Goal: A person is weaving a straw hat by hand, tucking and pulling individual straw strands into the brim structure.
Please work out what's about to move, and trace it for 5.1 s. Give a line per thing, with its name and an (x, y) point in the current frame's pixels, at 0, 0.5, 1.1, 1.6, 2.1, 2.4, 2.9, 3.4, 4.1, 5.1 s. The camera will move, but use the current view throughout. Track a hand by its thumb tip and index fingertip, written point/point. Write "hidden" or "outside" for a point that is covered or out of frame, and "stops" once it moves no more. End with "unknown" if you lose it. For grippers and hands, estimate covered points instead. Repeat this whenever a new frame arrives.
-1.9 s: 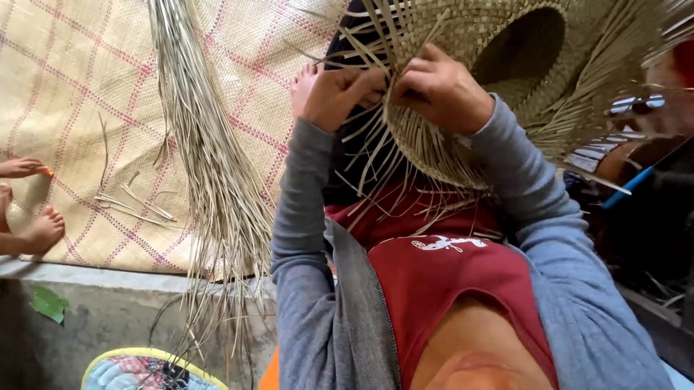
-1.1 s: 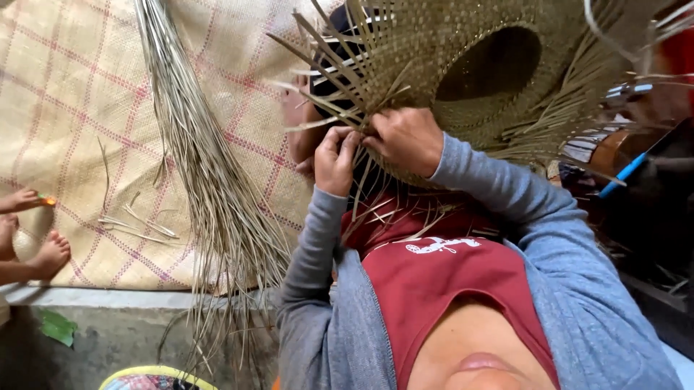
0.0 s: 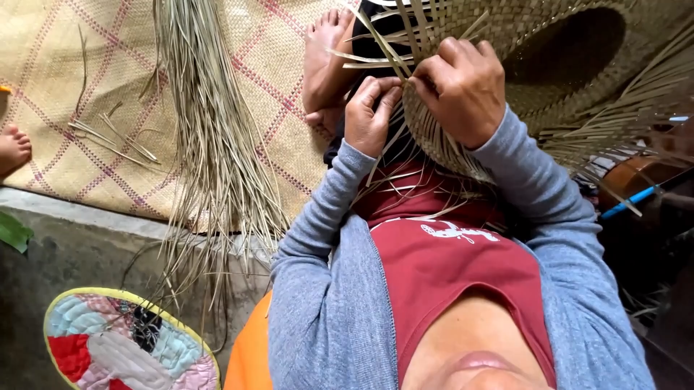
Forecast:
partly woven straw hat: (555, 54) (555, 49) (556, 50) (560, 48) (565, 49) (566, 49) (568, 46) (561, 49) (557, 47) (568, 45)
left hand: (399, 93)/(401, 84) (403, 85)/(399, 83) (410, 80)/(410, 71) (405, 78)/(405, 67) (420, 74)/(415, 63) (417, 71)/(416, 64) (426, 75)/(424, 66) (417, 56)/(408, 71) (394, 85)/(404, 68) (399, 79)/(402, 68)
right hand: (416, 72)/(430, 72) (442, 40)/(434, 46) (430, 83)/(420, 83) (423, 73)/(420, 68) (423, 53)/(432, 35) (431, 77)/(427, 71) (432, 70)/(432, 54) (434, 80)/(431, 73) (420, 69)/(428, 66) (428, 78)/(413, 71)

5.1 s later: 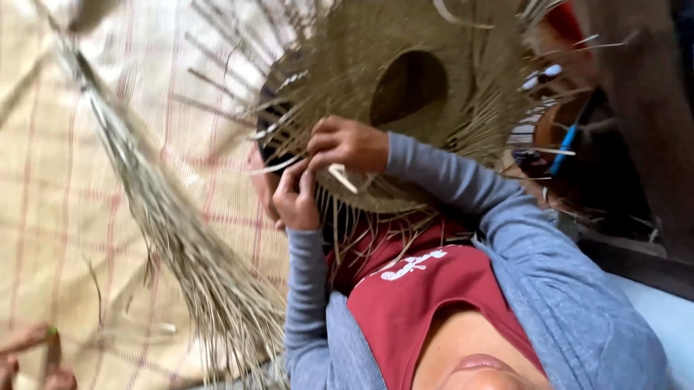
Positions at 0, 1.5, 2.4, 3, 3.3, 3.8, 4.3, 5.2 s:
partly woven straw hat: (410, 92) (393, 100) (395, 100) (391, 105) (380, 104) (374, 105) (376, 108) (382, 108)
left hand: (311, 170)/(310, 162) (305, 171)/(308, 167) (308, 162)/(308, 157) (311, 162)/(309, 166) (308, 161)/(304, 154) (308, 159)/(300, 155) (286, 159)/(311, 162) (304, 174)/(307, 157)
right hand: (316, 170)/(309, 167) (307, 168)/(303, 164) (317, 166)/(319, 172) (303, 151)/(308, 150) (324, 167)/(313, 162) (319, 161)/(316, 158) (325, 162)/(318, 159) (324, 159)/(319, 151)

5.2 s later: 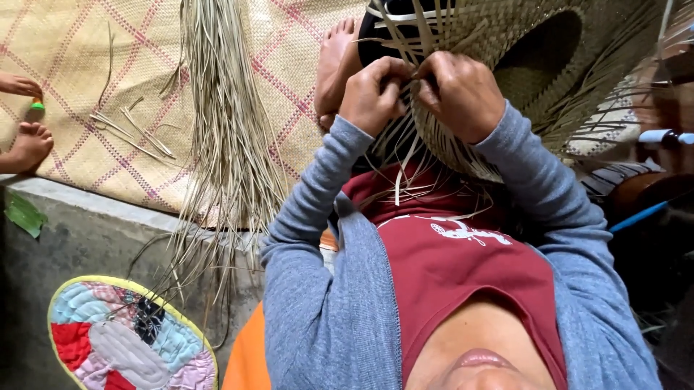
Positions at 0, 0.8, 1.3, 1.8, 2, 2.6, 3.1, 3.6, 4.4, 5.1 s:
partly woven straw hat: (529, 60) (534, 52) (535, 53) (533, 49) (535, 51) (533, 52) (537, 52) (538, 53) (536, 51) (541, 49)
left hand: (393, 88)/(408, 71) (408, 83)/(409, 71) (410, 76)/(414, 70) (400, 78)/(404, 64) (412, 76)/(410, 68) (421, 71)/(420, 69) (417, 79)/(408, 67) (396, 65)/(395, 70) (388, 90)/(401, 74) (404, 78)/(406, 68)
right hand: (426, 82)/(429, 71) (427, 79)/(420, 54) (424, 87)/(416, 80) (420, 83)/(419, 72) (425, 68)/(424, 64) (430, 77)/(429, 77) (426, 76)/(431, 69) (422, 89)/(422, 84) (418, 79)/(428, 72) (437, 59)/(443, 61)

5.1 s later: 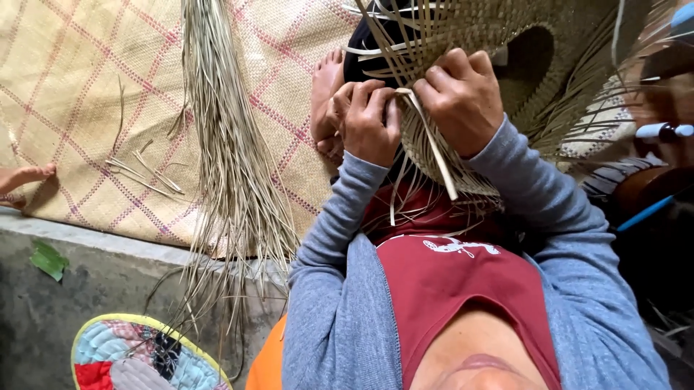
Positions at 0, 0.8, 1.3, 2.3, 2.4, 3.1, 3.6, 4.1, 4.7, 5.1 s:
left hand: (392, 102)/(393, 94) (398, 97)/(399, 91) (398, 97)/(399, 85) (406, 88)/(401, 79) (406, 91)/(399, 76) (387, 67)/(390, 87) (385, 89)/(385, 90) (390, 90)/(391, 86) (395, 90)/(395, 79) (391, 95)/(398, 85)
right hand: (421, 84)/(425, 86) (410, 90)/(409, 89) (409, 91)/(412, 87) (419, 89)/(419, 87) (412, 89)/(413, 72) (414, 94)/(419, 93) (398, 108)/(415, 93) (404, 85)/(416, 86) (410, 73)/(404, 69) (404, 86)/(400, 76)

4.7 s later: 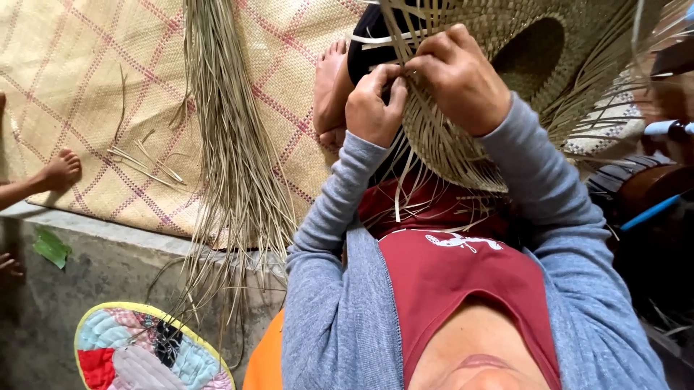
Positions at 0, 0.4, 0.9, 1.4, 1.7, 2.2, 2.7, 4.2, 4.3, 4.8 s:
left hand: (400, 84)/(400, 72) (396, 89)/(403, 78) (398, 81)/(403, 74) (402, 81)/(403, 70) (398, 80)/(397, 68) (405, 80)/(404, 66) (405, 79)/(403, 66) (410, 83)/(404, 64) (409, 81)/(408, 69) (404, 66)/(403, 68)
right hand: (416, 66)/(410, 62) (409, 79)/(405, 69) (421, 94)/(409, 87) (399, 58)/(412, 58) (411, 81)/(411, 80) (403, 58)/(412, 54) (414, 62)/(414, 54) (424, 83)/(420, 45) (422, 82)/(420, 60) (421, 87)/(420, 81)

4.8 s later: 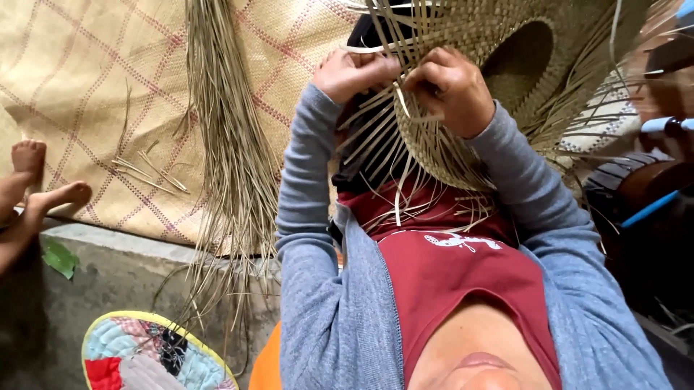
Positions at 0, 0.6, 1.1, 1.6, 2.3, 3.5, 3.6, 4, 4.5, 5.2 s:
left hand: (395, 68)/(395, 70) (394, 82)/(387, 77) (391, 78)/(393, 80) (395, 82)/(394, 80) (396, 81)/(402, 69) (399, 81)/(400, 65) (396, 76)/(394, 68) (409, 77)/(408, 64) (401, 70)/(404, 74) (401, 65)/(393, 61)
right hand: (413, 88)/(412, 82) (404, 80)/(411, 73) (410, 67)/(416, 64) (419, 60)/(412, 62) (418, 83)/(411, 81) (408, 68)/(414, 67) (413, 82)/(408, 81) (406, 52)/(415, 49) (416, 64)/(420, 74) (407, 80)/(413, 66)

